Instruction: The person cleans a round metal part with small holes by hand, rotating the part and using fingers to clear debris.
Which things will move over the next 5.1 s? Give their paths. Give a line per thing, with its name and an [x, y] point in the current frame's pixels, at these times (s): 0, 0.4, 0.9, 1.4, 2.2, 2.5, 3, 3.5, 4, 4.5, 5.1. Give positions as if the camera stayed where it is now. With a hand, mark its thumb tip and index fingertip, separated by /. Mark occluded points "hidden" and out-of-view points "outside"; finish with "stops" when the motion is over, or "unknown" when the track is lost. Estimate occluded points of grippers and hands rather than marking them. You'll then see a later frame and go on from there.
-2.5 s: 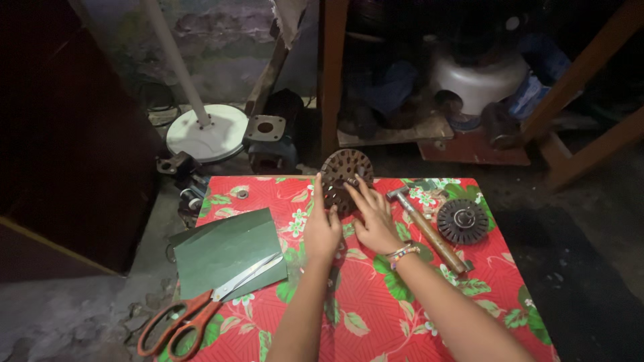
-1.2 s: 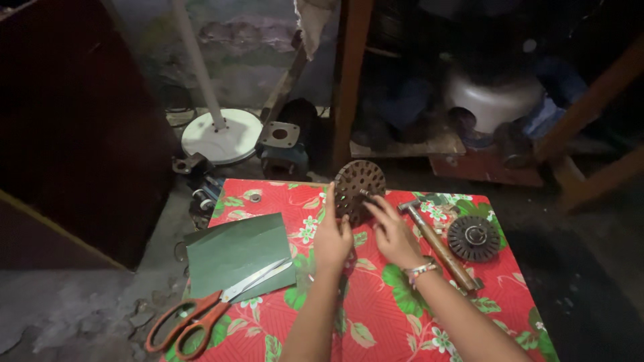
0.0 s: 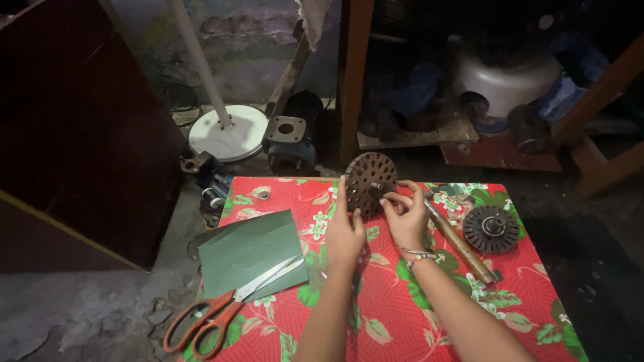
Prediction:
small dark sandpaper strip: [386, 195] [385, 196] [378, 192] [375, 196] [369, 197] [365, 202] [369, 206] stops
right hand: [383, 200]/[400, 185] [381, 202]/[394, 188] [384, 199]/[389, 184] [376, 199]/[383, 192] [380, 197]/[381, 192] [377, 206]/[373, 200] [396, 212]/[388, 200] [376, 213]/[378, 202] [382, 211]/[376, 204] [387, 203]/[381, 195] [384, 205]/[379, 198]

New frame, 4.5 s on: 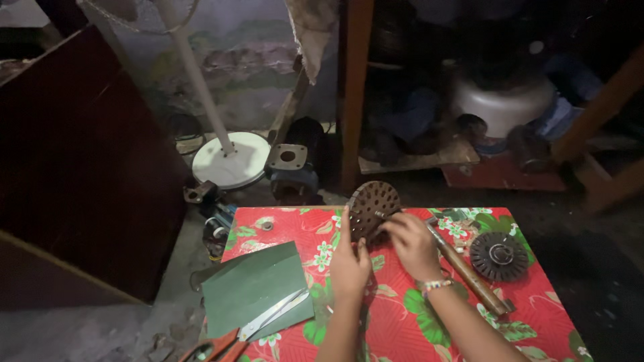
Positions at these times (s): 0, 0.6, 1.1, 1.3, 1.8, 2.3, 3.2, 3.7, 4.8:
left hand: [361, 242]/[342, 207] [362, 241]/[342, 208] [363, 242]/[342, 207] [363, 243]/[342, 209] [363, 245]/[343, 210] [366, 261]/[343, 213] [383, 278]/[356, 221] [369, 273]/[354, 222] [375, 271]/[354, 224]
right hand: [393, 234]/[387, 225] [390, 235]/[385, 228] [390, 237]/[385, 231] [390, 241]/[386, 235] [390, 239]/[388, 229] [399, 263]/[390, 233] [395, 271]/[390, 237] [396, 268]/[390, 235] [393, 267]/[382, 241]

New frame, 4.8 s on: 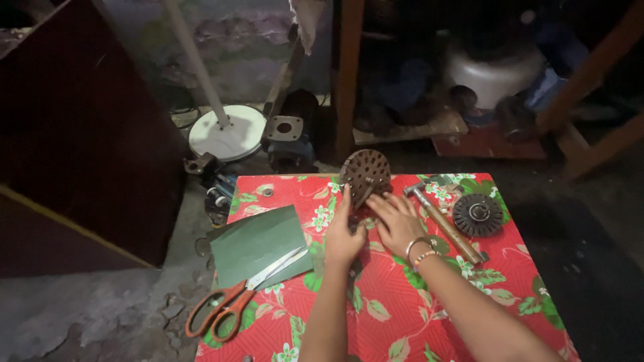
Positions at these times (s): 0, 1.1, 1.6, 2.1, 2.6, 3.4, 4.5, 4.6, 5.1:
small dark sandpaper strip: [365, 194] [377, 190] [381, 181] [380, 181] [369, 205] [368, 209] [377, 191] [377, 190] [367, 189]
left hand: [362, 224]/[344, 183] [366, 228]/[346, 187] [366, 225]/[344, 185] [362, 221]/[344, 183] [365, 220]/[343, 182] [371, 217]/[343, 181] stops
right hand: [379, 222]/[370, 200] [379, 216]/[380, 195] [379, 206]/[382, 186] [381, 203]/[390, 181] [377, 207]/[381, 197] [376, 209]/[377, 201] [382, 197]/[381, 190] [382, 196]/[380, 189] [376, 205]/[372, 186]

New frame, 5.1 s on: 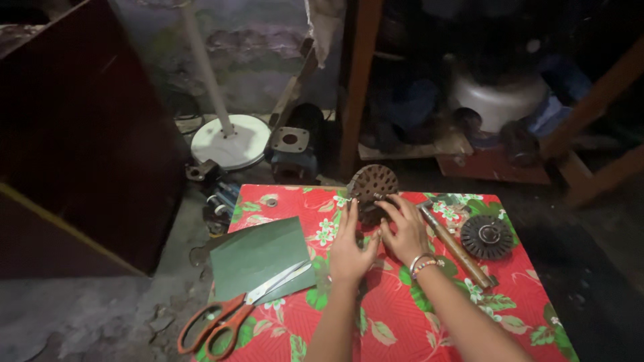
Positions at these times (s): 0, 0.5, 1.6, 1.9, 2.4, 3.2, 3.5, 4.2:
left hand: [380, 234]/[351, 198] [375, 230]/[349, 197] [374, 230]/[348, 199] [376, 229]/[350, 198] [373, 232]/[347, 200] [365, 240]/[349, 197] stops

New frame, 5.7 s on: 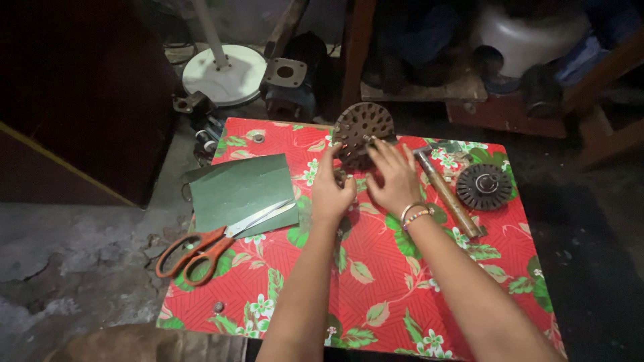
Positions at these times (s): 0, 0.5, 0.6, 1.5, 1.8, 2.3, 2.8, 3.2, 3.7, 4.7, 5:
small dark sandpaper strip: [374, 146] [372, 150] [374, 146] [375, 143] [377, 141] [376, 145] [379, 131] [378, 152] [380, 158] [369, 162] [358, 156]
right hand: [368, 175]/[368, 148] [370, 175]/[365, 155] [375, 167]/[373, 150] [369, 172]/[369, 157] [379, 169]/[371, 153] [376, 172]/[373, 151] [373, 171]/[374, 150] [381, 173]/[374, 164] [384, 172]/[380, 154] [389, 164]/[384, 157] [383, 168]/[372, 155]

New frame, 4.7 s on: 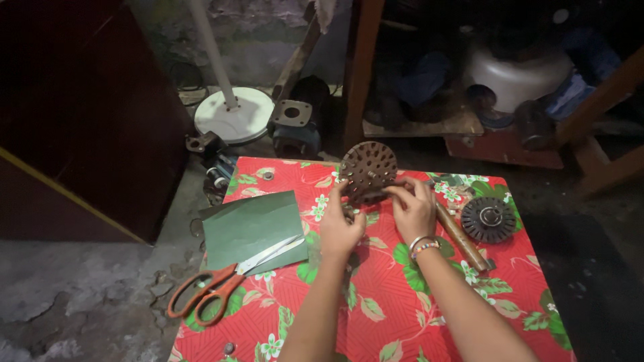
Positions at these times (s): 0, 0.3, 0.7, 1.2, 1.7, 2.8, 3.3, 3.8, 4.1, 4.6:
small dark sandpaper strip: [374, 194] [363, 189] [360, 188] [364, 185] [368, 183] [371, 182] [368, 185] [373, 187] [369, 188] [366, 188]
right hand: [394, 196]/[388, 190] [388, 199]/[377, 188] [380, 205]/[369, 182] [392, 201]/[382, 178] [394, 202]/[378, 181] [381, 207]/[375, 181] [381, 205]/[373, 185] [386, 200]/[380, 184] [378, 203]/[378, 186] [371, 208]/[376, 186]

